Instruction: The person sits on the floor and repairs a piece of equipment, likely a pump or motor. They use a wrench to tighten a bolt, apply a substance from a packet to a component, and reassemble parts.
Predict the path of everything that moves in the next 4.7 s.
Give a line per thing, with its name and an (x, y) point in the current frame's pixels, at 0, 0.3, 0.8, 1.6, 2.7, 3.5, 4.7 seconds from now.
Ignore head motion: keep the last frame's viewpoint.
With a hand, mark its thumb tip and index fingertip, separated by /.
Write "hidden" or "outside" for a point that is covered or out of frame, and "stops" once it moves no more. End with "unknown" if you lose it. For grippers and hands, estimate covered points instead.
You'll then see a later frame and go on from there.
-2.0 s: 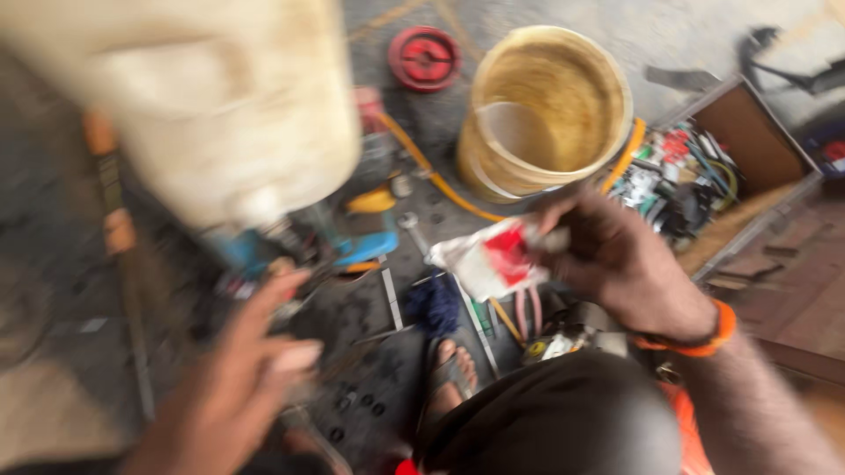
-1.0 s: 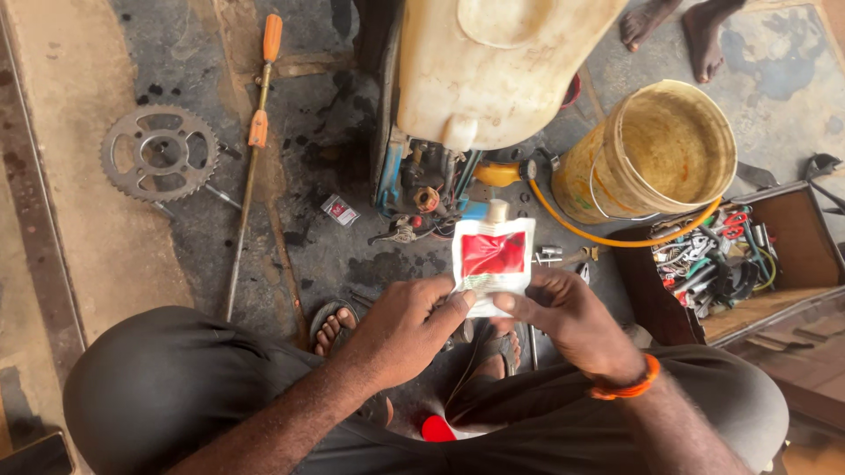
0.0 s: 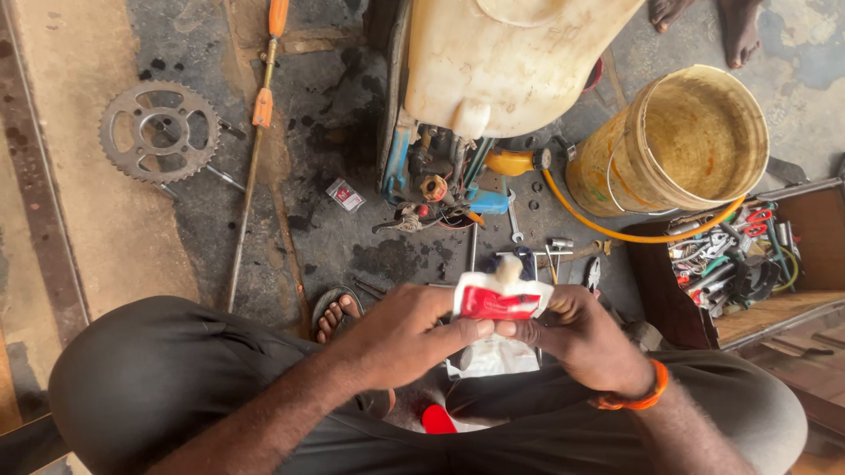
red and white spouted pouch: (498, 319) (498, 320) (493, 322) (473, 361) (455, 363) (463, 271) (455, 327)
small cream screw cap: (508, 269) (512, 275) (507, 273) (507, 323) (533, 295) hidden (464, 299)
small metal pump housing: (461, 352) (460, 355) (457, 352) (445, 383) (429, 383) (439, 299) (382, 236)
left hand: (489, 326)/(496, 319) (482, 326)/(482, 323) (478, 321)/(479, 325) (463, 355)/(434, 354) (444, 358)/(411, 367) (448, 268)/(423, 280) (340, 170)/(393, 206)
right hand: (504, 331)/(490, 314) (505, 327)/(492, 307) (500, 327)/(488, 312) (507, 331)/(502, 319) (540, 313)/(521, 290) (462, 280)/(464, 266) (465, 290)/(461, 287)

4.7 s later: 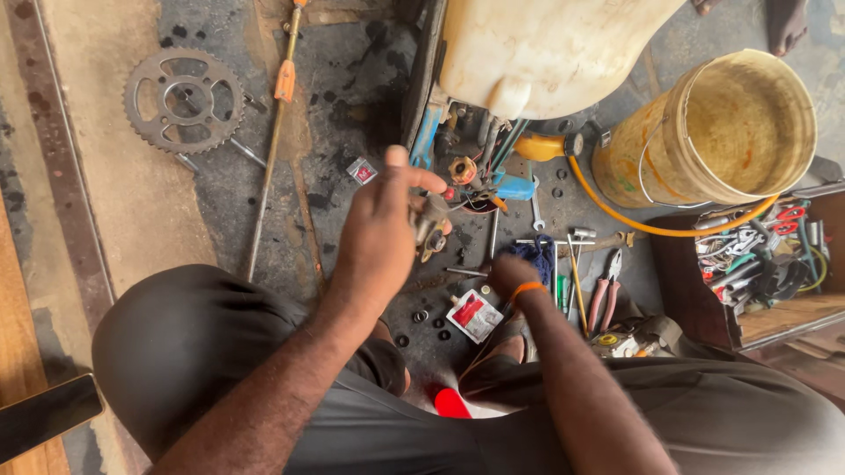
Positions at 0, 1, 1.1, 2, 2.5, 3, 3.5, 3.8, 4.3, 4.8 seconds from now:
small metal pump housing: (429, 222) (344, 187) (331, 179) (401, 217) (420, 208) (415, 194) (415, 187) stops
rusty pump tube assembly: hidden (460, 212) (465, 221) (398, 194) (394, 188) (388, 172) (388, 159) (391, 159) (385, 158) (390, 163)
left hand: (394, 153)/(440, 192) (283, 158)/(331, 166) (265, 154)/(315, 158) (381, 190)/(403, 199) (389, 175)/(430, 187) (375, 152)/(419, 171) (372, 143)/(408, 157) (369, 138)/(411, 156) (366, 127)/(411, 151) (367, 129)/(413, 154)
right hand: (487, 277)/(482, 274) (476, 190)/(500, 176) (478, 187)/(501, 181) (479, 184)/(476, 185) (474, 183)/(466, 179) (459, 182)/(453, 174) (463, 238)/(473, 237) (443, 242)/(462, 238) (454, 232)/(459, 225) (461, 225)/(451, 225)

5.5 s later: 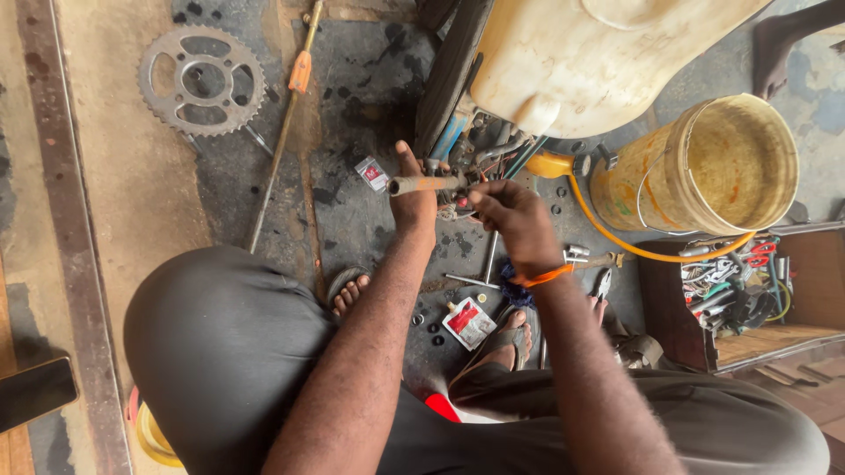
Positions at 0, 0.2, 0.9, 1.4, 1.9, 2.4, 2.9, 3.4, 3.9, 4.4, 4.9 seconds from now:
left hand: (401, 145)/(443, 173) (399, 144)/(443, 170) (402, 146)/(446, 173) (406, 144)/(448, 173) (407, 142)/(446, 171) (405, 136)/(444, 168) (404, 132)/(444, 166) (405, 133)/(439, 165) (414, 132)/(438, 164) (412, 129)/(442, 165) (430, 139)/(438, 165)
right hand: (475, 199)/(474, 200) (464, 195)/(466, 196) (457, 199)/(468, 203) (453, 200)/(468, 206) (455, 200)/(469, 214) (491, 207)/(482, 192) (465, 163)/(470, 153) (454, 164)/(462, 157) (447, 156)/(461, 159) (451, 156)/(455, 154) (450, 161)/(461, 160)

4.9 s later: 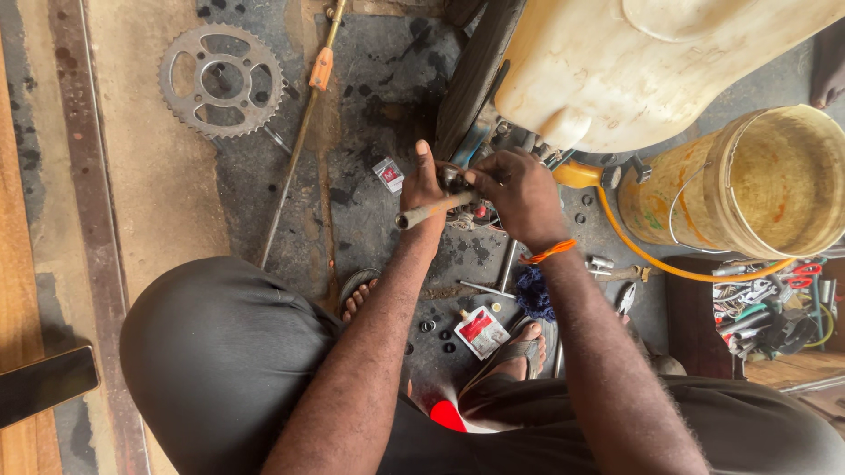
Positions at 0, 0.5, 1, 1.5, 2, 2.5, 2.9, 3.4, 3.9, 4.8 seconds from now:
rusty pump tube assembly: (438, 206) (443, 209) (437, 203) (439, 205) (431, 207) (428, 207) (433, 206) (422, 195) (440, 197) (438, 196)
dark blue rag: (532, 293) (532, 293) (532, 293) (560, 264) (584, 298) (593, 303) stops
long T-handle socket wrench: (558, 346) (558, 346) (558, 346) (558, 346) (558, 346) (558, 346) (558, 346) (644, 286) (729, 232) (703, 184)
left hand: (449, 152)/(457, 177) (479, 180)/(445, 144) (448, 148)/(448, 170) (437, 136)/(460, 177) (436, 137)/(458, 181) (438, 135)/(459, 179) (438, 134)/(462, 179) (432, 130)/(457, 171) (474, 161)/(449, 143) (437, 132)/(466, 172)
right hand: (468, 180)/(480, 178) (470, 175)/(484, 179) (509, 261)/(508, 249) (516, 255)/(537, 255) (569, 299)/(580, 290) (522, 253)/(527, 261) (559, 263)/(569, 267) (686, 226)/(654, 240) outside (818, 196)/(816, 147)

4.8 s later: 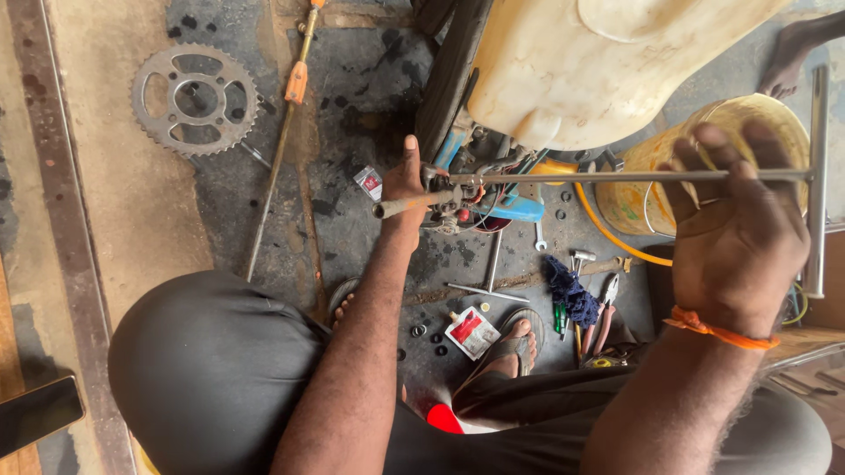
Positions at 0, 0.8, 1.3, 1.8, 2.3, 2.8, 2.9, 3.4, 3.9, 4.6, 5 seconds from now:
long T-handle socket wrench: (631, 177) (634, 185) (628, 194) (626, 195) (623, 184) (622, 186) (619, 189) (623, 184) (617, 184) (634, 252) (622, 259)
left hand: (412, 140)/(443, 177) (411, 142)/(441, 180) (412, 144)/(441, 182) (411, 144)/(441, 182) (412, 145)/(441, 181) (411, 144)/(442, 180) (410, 143)/(441, 180) (409, 145)/(442, 181) (408, 146)/(442, 182) (404, 151)/(440, 186) (398, 153)/(440, 186)
right hand: (757, 180)/(753, 135) (707, 169)/(701, 151) (696, 154)/(697, 159) (695, 147)/(696, 160) (700, 153)/(698, 161) (690, 147)/(691, 147) (685, 148)/(692, 144) (683, 149)/(692, 139) (689, 148)/(683, 159) (710, 191)/(706, 193) (700, 194)/(700, 191)

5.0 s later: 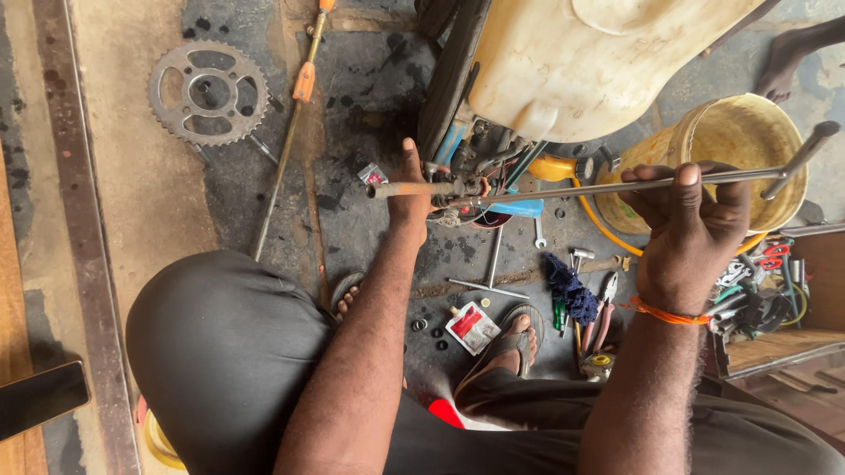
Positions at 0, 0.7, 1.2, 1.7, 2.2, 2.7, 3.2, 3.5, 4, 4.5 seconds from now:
long T-handle socket wrench: (615, 187) (613, 191) (621, 190) (609, 189) (603, 181) (605, 176) (603, 188) (606, 190) (605, 198) (602, 207)
right hand: (691, 168)/(691, 167) (695, 179)/(696, 163) (699, 177)/(702, 166) (662, 157)/(667, 156) (684, 155)/(680, 144) (699, 172)/(703, 143) (689, 173)/(687, 159) (680, 159)/(673, 159) (689, 156)/(684, 166) (764, 176)/(785, 153)

